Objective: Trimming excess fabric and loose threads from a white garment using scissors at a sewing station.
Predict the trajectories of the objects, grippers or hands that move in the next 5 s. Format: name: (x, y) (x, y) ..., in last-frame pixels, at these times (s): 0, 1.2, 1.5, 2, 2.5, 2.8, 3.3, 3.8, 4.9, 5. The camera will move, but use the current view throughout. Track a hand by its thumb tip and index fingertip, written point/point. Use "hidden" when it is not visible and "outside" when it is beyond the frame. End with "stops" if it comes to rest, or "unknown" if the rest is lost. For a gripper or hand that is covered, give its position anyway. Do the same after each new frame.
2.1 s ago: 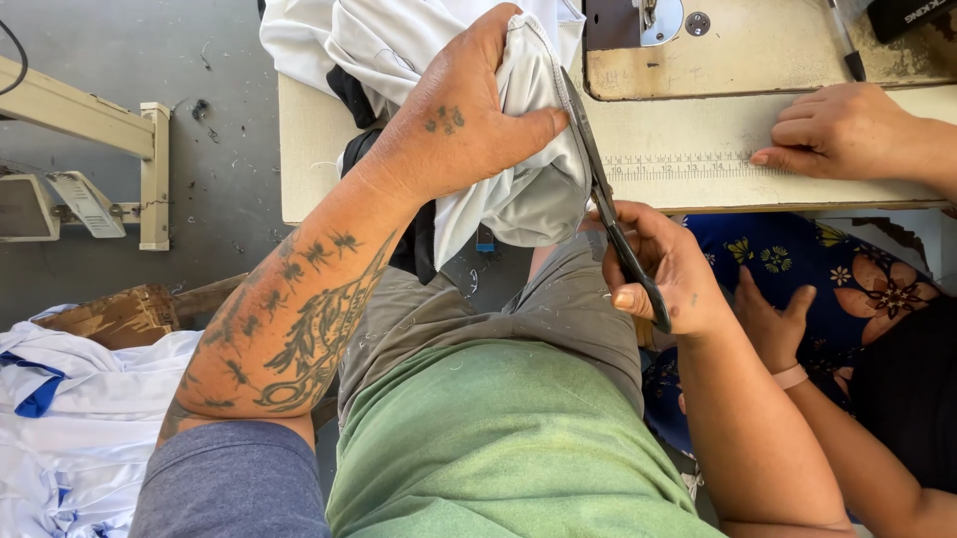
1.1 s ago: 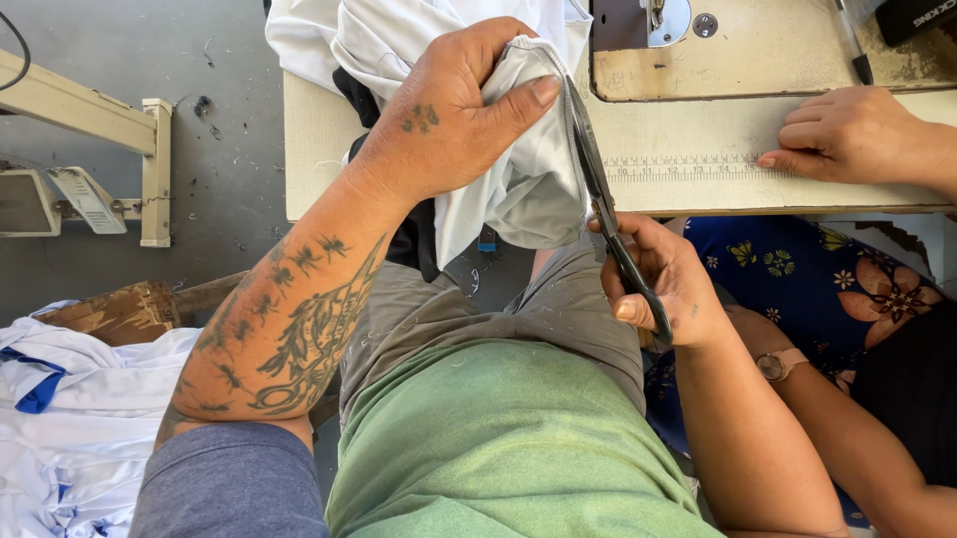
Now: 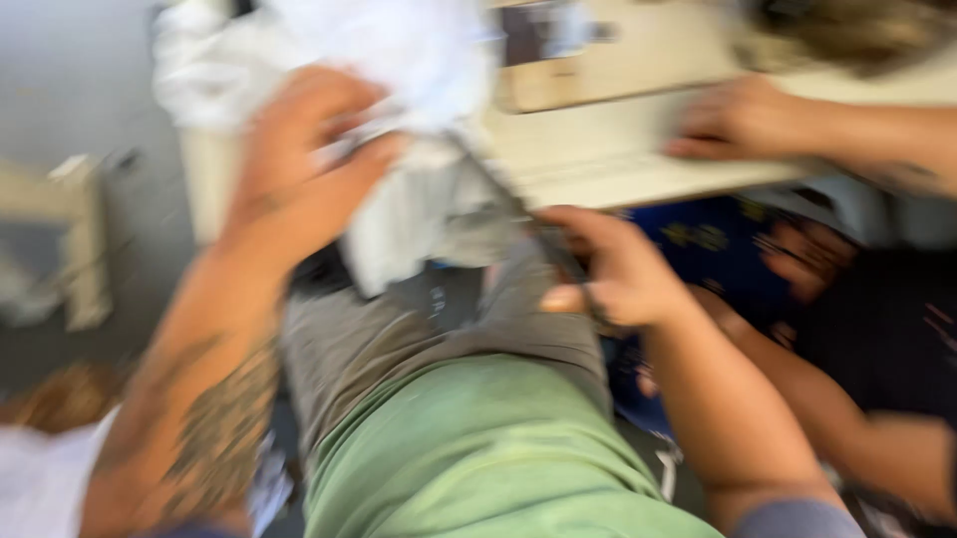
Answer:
white garment with black trim: (374, 97) (361, 107) (376, 74) (380, 68) (380, 88) (377, 90) (376, 107) (373, 112) (362, 129) (360, 130)
large black tailor's scissors: (531, 221) (554, 226) (554, 244) (563, 250) (569, 234) (569, 245) (552, 244) (534, 224) stops
left hand: (400, 141)/(383, 101) (440, 135)/(419, 128) (438, 180)/(393, 194) (406, 181)/(361, 212) (394, 146)/(396, 97) (456, 190)/(442, 158) (477, 162)/(425, 171) (479, 143)/(428, 159) (459, 137)/(448, 162) (459, 130)/(427, 164)
right hand: (550, 306)/(539, 215) (561, 317)/(555, 232) (534, 292)/(574, 225) (569, 257)/(601, 224) (537, 287)/(577, 218) (547, 312)/(570, 237) (570, 333)/(535, 260) (551, 316)/(522, 236) (557, 320)/(532, 247) (556, 320)/(533, 249)

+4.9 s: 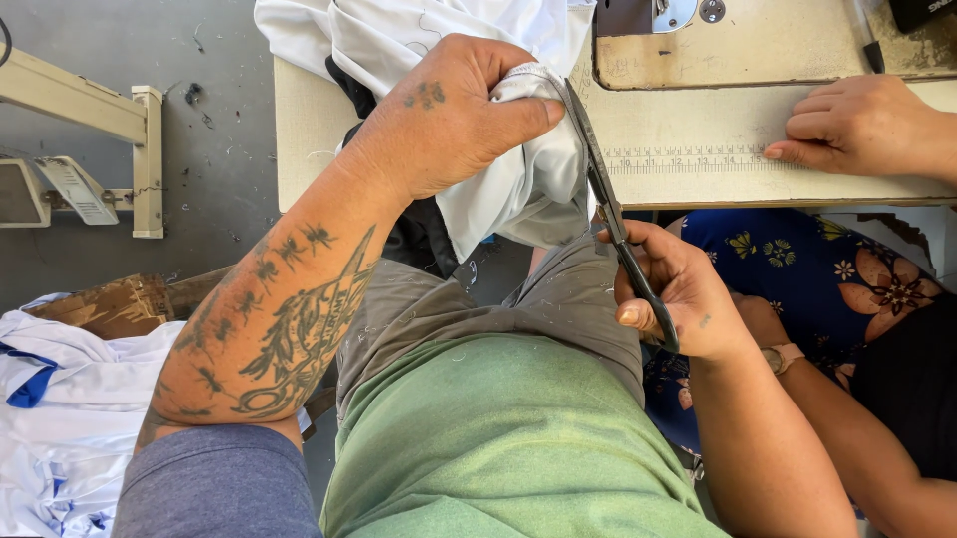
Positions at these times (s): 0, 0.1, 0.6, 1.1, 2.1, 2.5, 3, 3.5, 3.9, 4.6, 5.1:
white garment with black trim: (456, 90) (454, 91) (454, 94) (450, 96) (444, 89) (438, 80) (436, 79) (446, 97) (453, 101) (462, 88) (460, 88)
large black tailor's scissors: (613, 217) (612, 217) (612, 212) (616, 214) (635, 228) (728, 191) (746, 97) (747, 136) (664, 274) (611, 289) (613, 290)
left hand: (555, 111)/(539, 136) (557, 104)/(518, 135) (548, 108)/(483, 124) (543, 126)/(524, 153) (541, 166)/(497, 176) (494, 126)/(494, 132) (430, 134)/(428, 151) (454, 199)/(476, 199) (498, 237)/(516, 231) (516, 249)/(527, 235) (517, 249)/(526, 239)
right hand: (620, 317)/(598, 237) (618, 316)/(598, 240) (629, 318)/(601, 231) (639, 316)/(613, 238) (672, 326)/(622, 231) (711, 274)/(723, 195) (705, 157)/(754, 115) (757, 55)/(767, 62) (641, 246)/(617, 243) (559, 275)/(578, 256) (559, 272)/(579, 258)

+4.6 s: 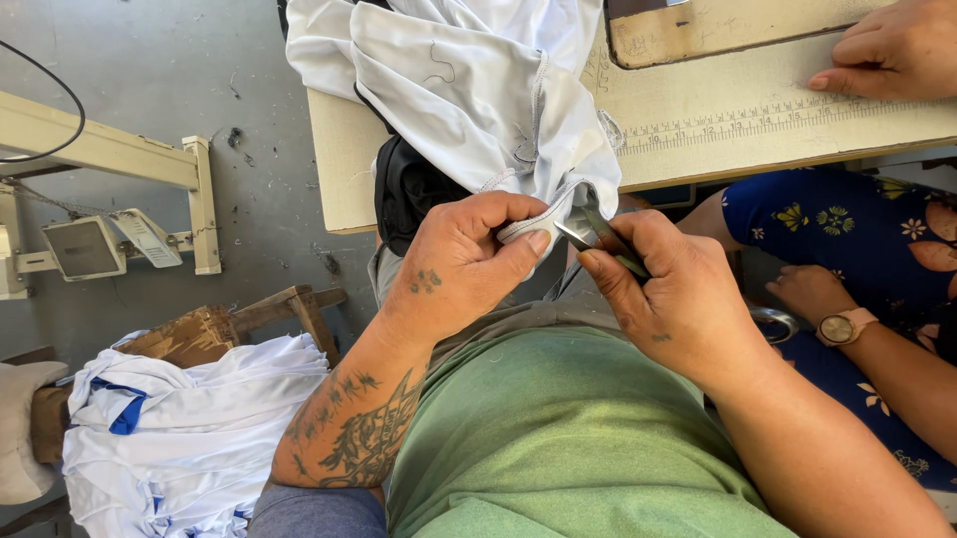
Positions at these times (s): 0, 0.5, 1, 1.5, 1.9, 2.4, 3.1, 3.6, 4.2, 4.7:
right hand: (589, 258)/(606, 238) (589, 255)/(607, 240) (587, 251)/(599, 234) (588, 255)/(602, 237) (586, 257)/(601, 235) (591, 257)/(599, 254) (584, 261)/(608, 262) (584, 261)/(607, 262) (587, 262)/(608, 260) (581, 261)/(601, 264)

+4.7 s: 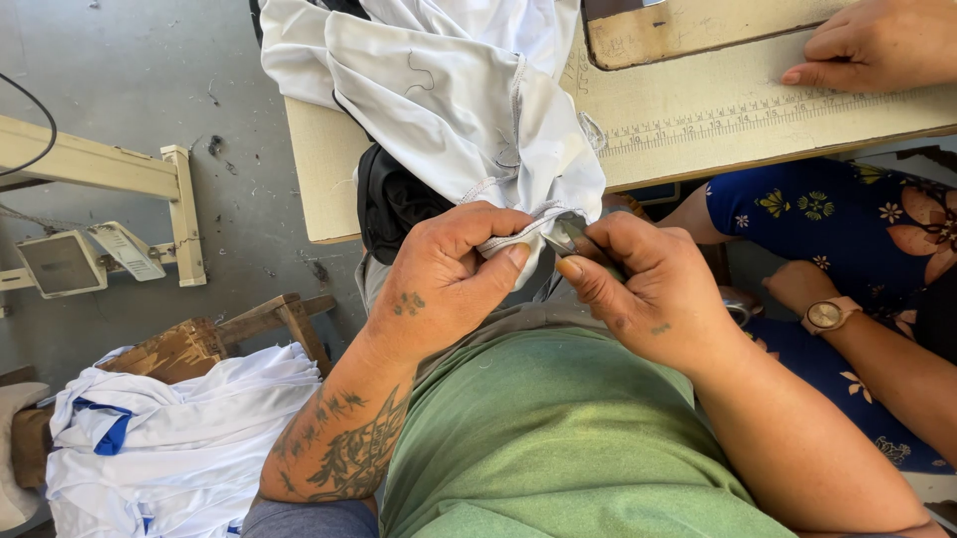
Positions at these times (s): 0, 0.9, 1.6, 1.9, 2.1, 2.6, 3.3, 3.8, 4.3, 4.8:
white garment with black trim: (452, 96) (464, 71) (449, 87) (479, 74) (482, 67) (471, 80) (451, 88) (439, 80) (450, 86) (446, 79)
large black tailor's scissors: (622, 269) (699, 86) (714, 71) (714, 71) (714, 71) (714, 71) (708, 65) (724, 148) (675, 272) (685, 263)
left hand: (522, 250)/(540, 228) (470, 227)/(481, 205) (529, 216)/(552, 215) (494, 226)/(506, 239) (474, 222)/(487, 237) (424, 222)/(418, 216) (486, 195)/(470, 222) (514, 199)/(481, 237) (533, 215)/(513, 248) (529, 212)/(506, 248)
right hand: (566, 264)/(586, 266) (615, 27)/outside (536, 230)/(558, 220) (535, 223)/(548, 222) (511, 243)/(520, 238) (533, 206)/(509, 165) (638, 89)/(668, 32) (652, 122)/(644, 88) (603, 253)/(620, 233) (589, 250)/(594, 218)

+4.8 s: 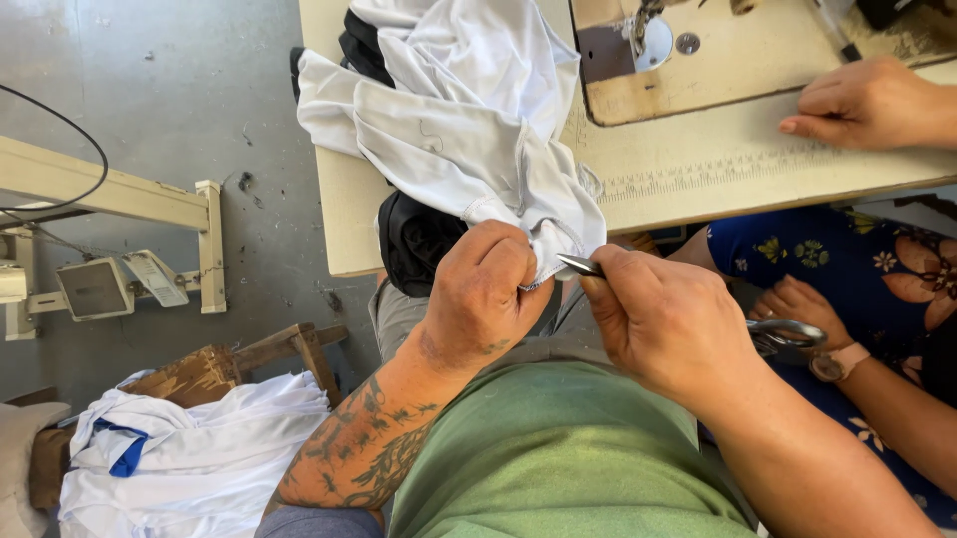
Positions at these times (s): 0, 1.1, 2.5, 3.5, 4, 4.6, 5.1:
white garment with black trim: (464, 134) (447, 127) (489, 108) (418, 139) (424, 139) (442, 130) (407, 25)
large black tailor's scissors: (680, 299) (720, 141) stops
left hand: (535, 249)/(513, 281) (505, 238)/(480, 275) (487, 188)/(477, 207) (446, 207)/(467, 220) (462, 203)/(471, 227) (451, 136)/(417, 174) (405, 84)/(357, 46)
right hand: (590, 284)/(595, 255) (588, 233)/(591, 241) (561, 245)/(580, 231) (485, 235)/(467, 219) (500, 203)/(503, 209) (559, 166)/(554, 143) outside

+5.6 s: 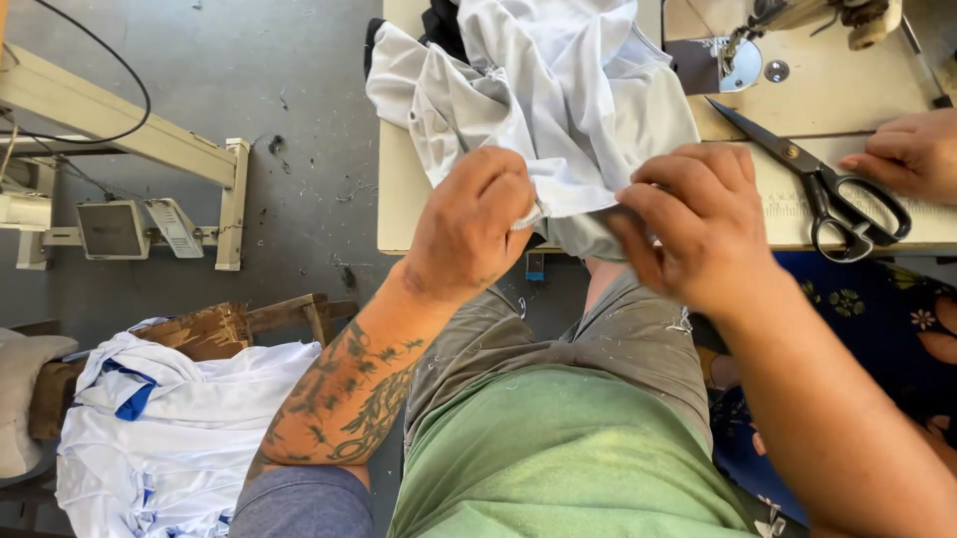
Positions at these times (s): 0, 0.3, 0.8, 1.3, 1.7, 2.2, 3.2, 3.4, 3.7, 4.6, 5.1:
white garment with black trim: (538, 112) (546, 120) (547, 123) (550, 127) (548, 129) (550, 125) (550, 128) (549, 127) (554, 128) (540, 96) (529, 114)
left hand: (515, 187)/(511, 212) (529, 214)/(522, 241) (550, 223)/(516, 262) (550, 232)/(541, 253) (548, 229)/(535, 260) (554, 234)/(535, 266) (545, 236)/(523, 271) (537, 238)/(517, 275) (535, 237)/(515, 275) (545, 244)/(525, 262) (520, 248)/(530, 222)
right hand: (620, 221)/(628, 202) (588, 243)/(586, 230) (583, 248)/(585, 230) (572, 260)/(582, 248) (569, 266)/(573, 259) (570, 267)/(589, 245) (619, 265)/(620, 264) (621, 276)/(625, 260) (601, 265)/(597, 268) (597, 248)/(609, 251) (608, 248)/(607, 234)

